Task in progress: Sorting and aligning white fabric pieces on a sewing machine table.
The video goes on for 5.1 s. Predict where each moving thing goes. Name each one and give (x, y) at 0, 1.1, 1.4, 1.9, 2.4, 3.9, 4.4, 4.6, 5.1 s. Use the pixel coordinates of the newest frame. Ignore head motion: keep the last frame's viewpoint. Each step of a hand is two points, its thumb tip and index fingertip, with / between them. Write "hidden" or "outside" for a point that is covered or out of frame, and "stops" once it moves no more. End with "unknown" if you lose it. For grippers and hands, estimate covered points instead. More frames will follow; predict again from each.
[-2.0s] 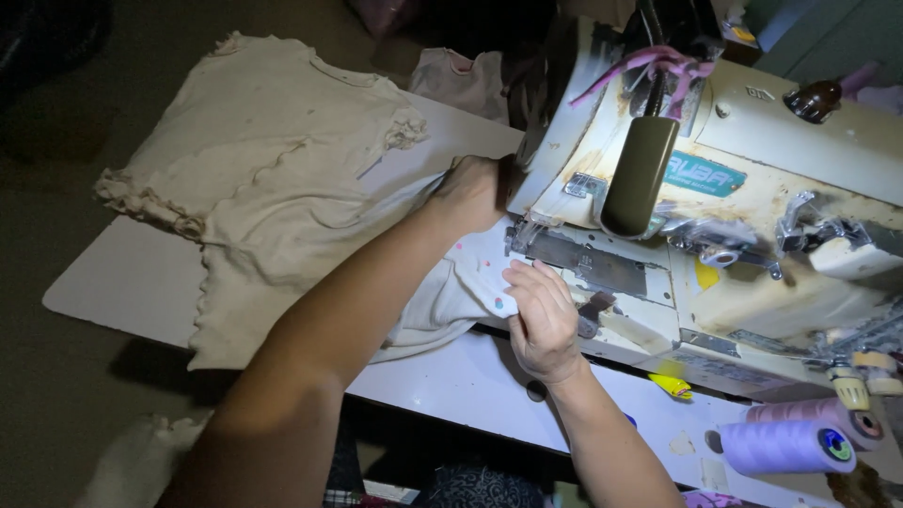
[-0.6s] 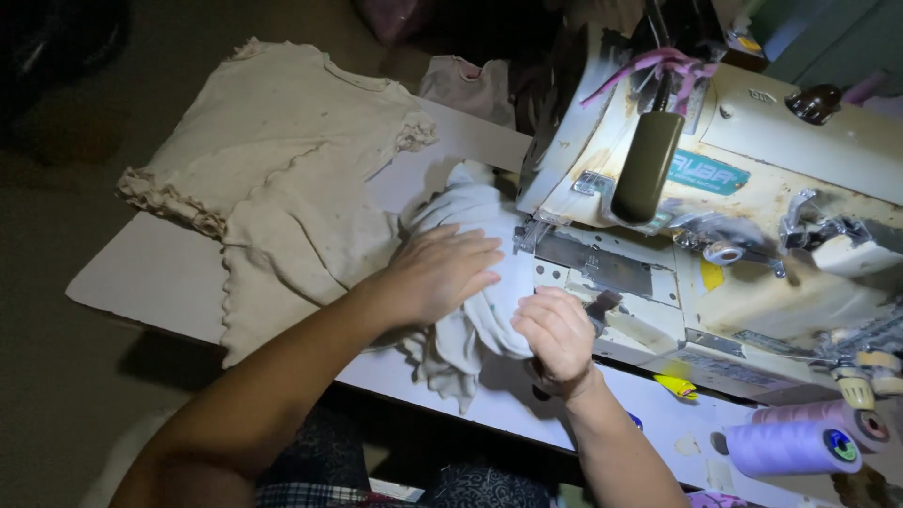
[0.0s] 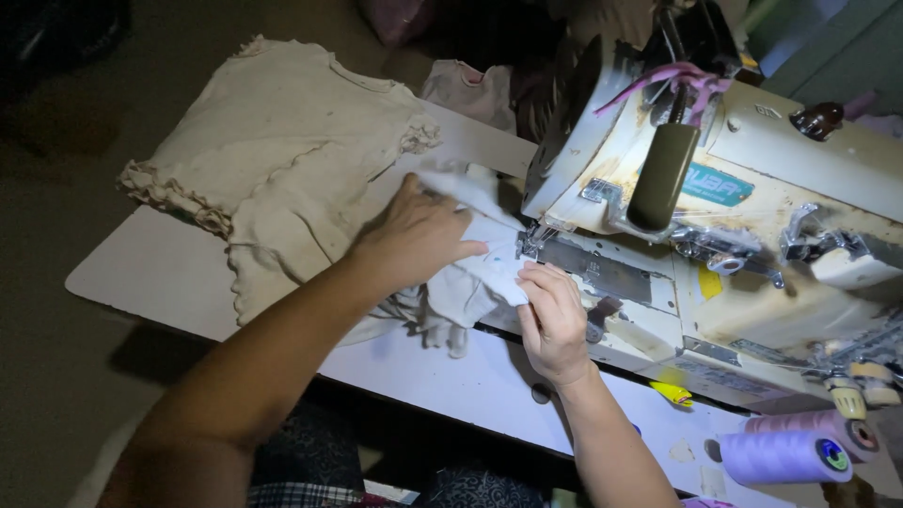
cream dotted ruffled shirt: (402, 268) (432, 282) (431, 286) (407, 282) (431, 265) (444, 263) (437, 271) (445, 267) (428, 286)
left hand: (488, 246)/(465, 228) (495, 242)/(500, 225) (494, 234)/(496, 222) (513, 381)/(507, 371) (483, 284)/(490, 286) (501, 293)/(499, 278) (500, 239)/(502, 221) (479, 267)/(476, 239) (523, 407)/(484, 395)
right hand: (518, 294)/(517, 282) (513, 308)/(517, 288) (517, 294)/(515, 278) (502, 319)/(504, 303) (511, 359)/(516, 330) (519, 347)/(519, 322) (516, 294)/(519, 283) (516, 294)/(518, 283) (516, 342)/(513, 317)

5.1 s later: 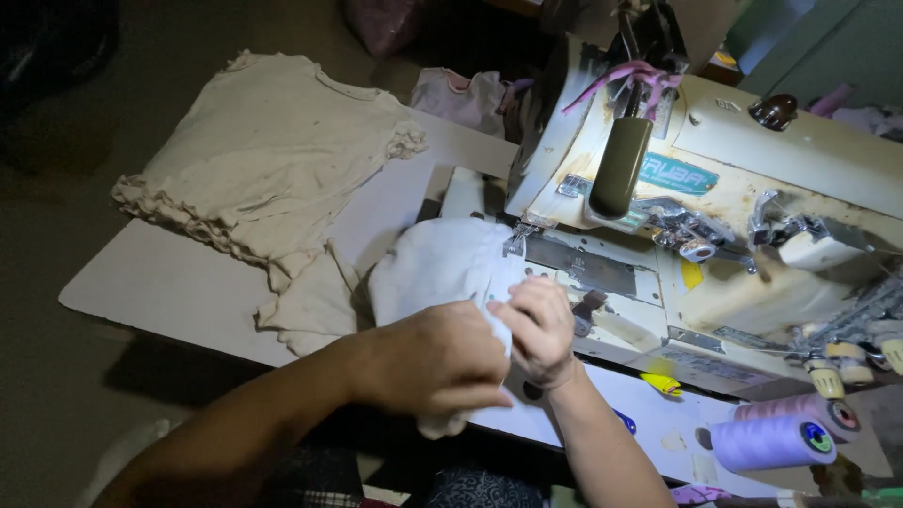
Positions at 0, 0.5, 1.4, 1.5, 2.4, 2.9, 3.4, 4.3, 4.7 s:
cream dotted ruffled shirt: (416, 282) (433, 288) (430, 288) (431, 285) (437, 302) (430, 305) (428, 308) (420, 314) (419, 313)
blue thread snips: (622, 421) (622, 421) (622, 421) (622, 421) (622, 421) (622, 421) (578, 407) (513, 284) (507, 283)
left hand: (509, 393)/(472, 383) (492, 286)/(479, 267) (479, 261)/(464, 240) (464, 272)/(445, 254) (478, 248)/(485, 236) (465, 284)/(463, 251) (421, 266)/(432, 244) (491, 248)/(479, 255) (492, 246)/(479, 256)
right hand: (503, 333)/(500, 311) (501, 363)/(500, 343) (500, 297)/(499, 285) (501, 297)/(498, 284) (497, 313)/(502, 294) (500, 290)/(501, 277) (577, 412)/(575, 387) (509, 287)/(512, 269) (501, 285)/(503, 273)

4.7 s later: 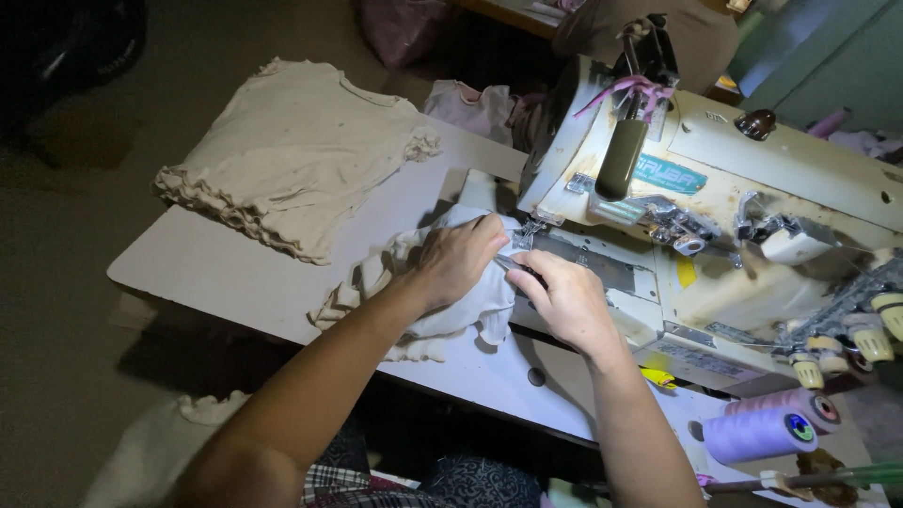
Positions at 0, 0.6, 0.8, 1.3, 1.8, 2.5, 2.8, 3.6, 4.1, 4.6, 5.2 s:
cream dotted ruffled shirt: (437, 296) (445, 291) (435, 260) (421, 269) (425, 266) (426, 268) (438, 285) (445, 281) (440, 271) (454, 250) (434, 250)
blue thread snips: (519, 268) (528, 341) (522, 349) (508, 371) (522, 280) (523, 364) (524, 363) (527, 362) (527, 362) (527, 362) hidden
left hand: (506, 237)/(493, 246) (447, 265)/(439, 255) (520, 322)/(513, 317) (485, 270)/(496, 261) (504, 252)/(495, 254) (462, 337)/(460, 335) (519, 380)/(512, 364) (487, 244)/(484, 250) (486, 224)/(496, 227) (495, 298)/(499, 271) (540, 223)/(552, 190)
right hand: (513, 272)/(514, 263) (504, 353)/(514, 319) (454, 344)/(467, 316) (502, 377)/(492, 345) (523, 292)/(522, 263) (519, 369)/(520, 346) (519, 327)/(513, 309) (516, 295)/(518, 287) (508, 285)/(511, 276) (508, 294)/(511, 286) (510, 294)/(513, 284)

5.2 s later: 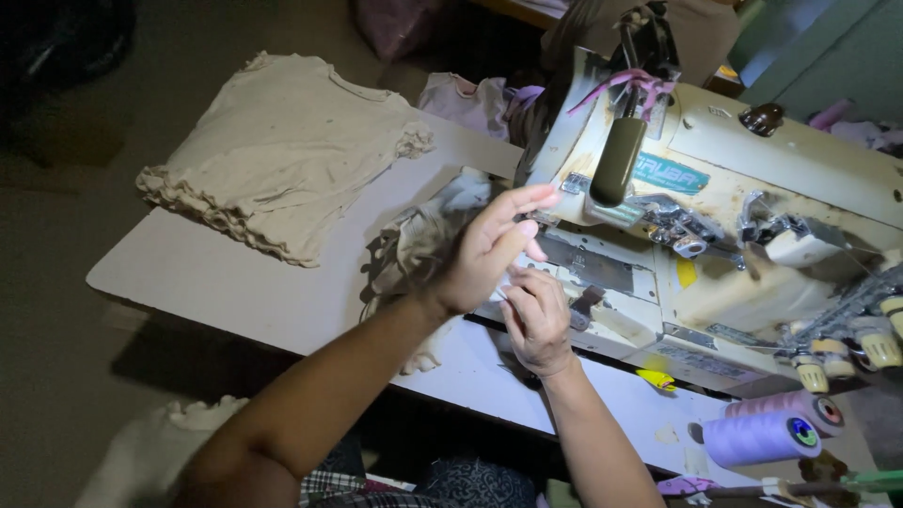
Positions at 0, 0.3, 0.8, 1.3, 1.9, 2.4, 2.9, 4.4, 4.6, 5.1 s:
cream dotted ruffled shirt: (423, 254) (432, 256) (434, 266) (431, 266) (409, 276) (405, 277) (417, 360) outside outside outside
blue thread snips: hidden hidden hidden (526, 374) (530, 297) (507, 274) (547, 380) (577, 398) stops
left hand: (532, 226)/(545, 192) (545, 241)/(565, 236) (492, 216)/(493, 217) (475, 306)/(485, 252) (476, 237)/(468, 246) (473, 240)/(461, 247) (447, 306)/(463, 305) outside outside outside
right hand: (502, 299)/(506, 289) (507, 299)/(507, 291) (490, 306)/(493, 299) (528, 395)/(525, 367) (526, 312)/(539, 291) (505, 277)/(520, 277) (543, 389)/(552, 369) (57, 326)/(85, 313) (88, 419)/(106, 400) (298, 462)/(267, 459)

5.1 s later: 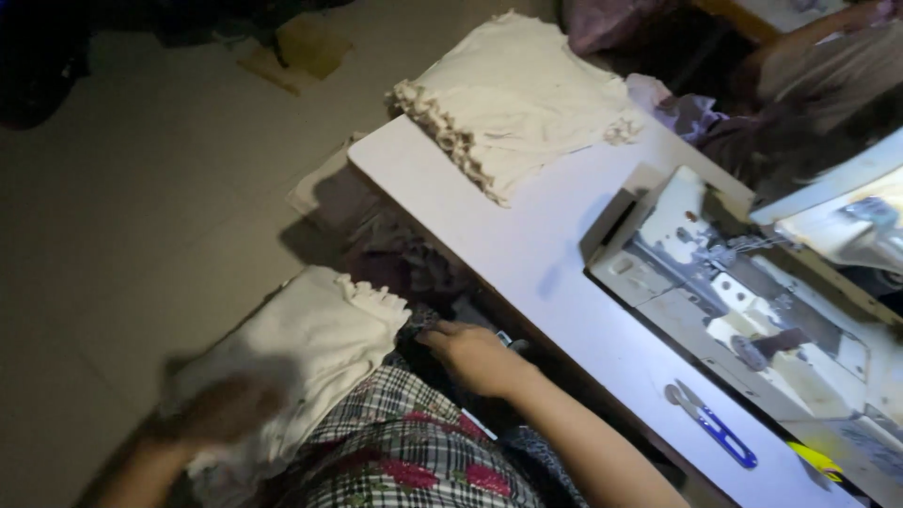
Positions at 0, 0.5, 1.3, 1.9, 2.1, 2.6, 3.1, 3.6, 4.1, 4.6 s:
cream dotted ruffled shirt: (511, 102) (515, 91) (453, 155) (514, 225) (509, 224) (514, 226) (511, 223) (502, 232) (507, 253) (550, 309)
blue thread snips: (713, 425) (713, 425) (713, 425) (713, 425) (701, 410) (637, 361) (628, 342) (731, 412) (784, 456) (784, 456)
left hand: (281, 406)/(267, 418) (490, 130)/(484, 124) (539, 184)/(541, 163) (598, 328)/(599, 312) (603, 328)/(602, 324) (610, 317)/(604, 319) (612, 315)/(602, 316) (592, 283)/(578, 279) (595, 304)/(592, 298) (590, 298)/(610, 281)
right hand: (446, 354)/(422, 341) (597, 315)/(594, 314) (597, 306)/(591, 308) (673, 354)/(674, 345) (699, 426)/(704, 403) (634, 369)/(641, 359) (617, 347)/(624, 359) (709, 413)/(725, 407) (607, 331)/(620, 329) (634, 337)/(647, 308)

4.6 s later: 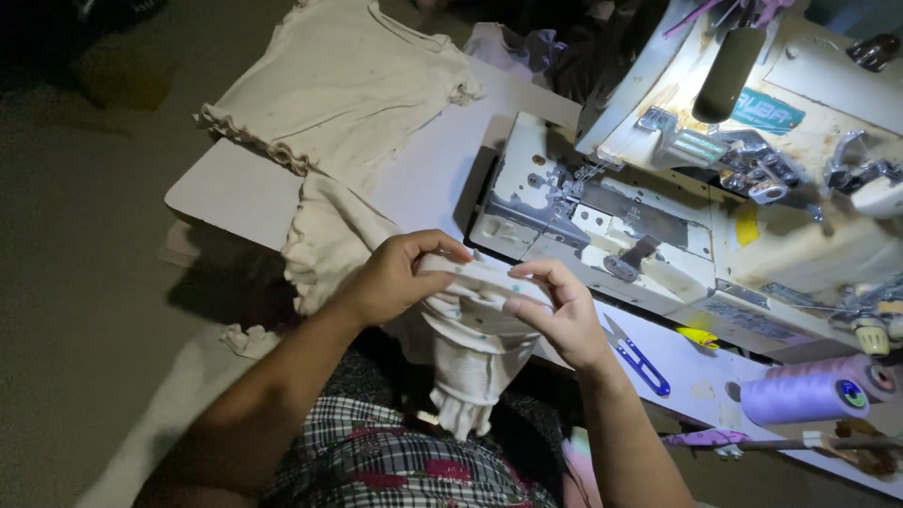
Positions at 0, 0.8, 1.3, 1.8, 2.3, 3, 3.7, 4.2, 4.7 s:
cream dotted ruffled shirt: (423, 303) (379, 95) (423, 215) (449, 215) (461, 209) (447, 205) (465, 205) (482, 209) (474, 205)
left hand: (454, 281)/(468, 257) outside (561, 152)/(566, 152) (559, 176)/(553, 186) (580, 157)/(571, 156) (571, 138)/(566, 142) (530, 215)/(514, 187) (572, 282)/(576, 235) (554, 250)/(563, 227)
right hand: (508, 301)/(513, 270) (515, 164)/(515, 138) (545, 241)/(540, 240) (572, 256)/(575, 245) (575, 229)/(577, 223) (565, 240)/(567, 233) (569, 230)/(567, 227) (568, 255)/(563, 248) (566, 250)/(565, 236)

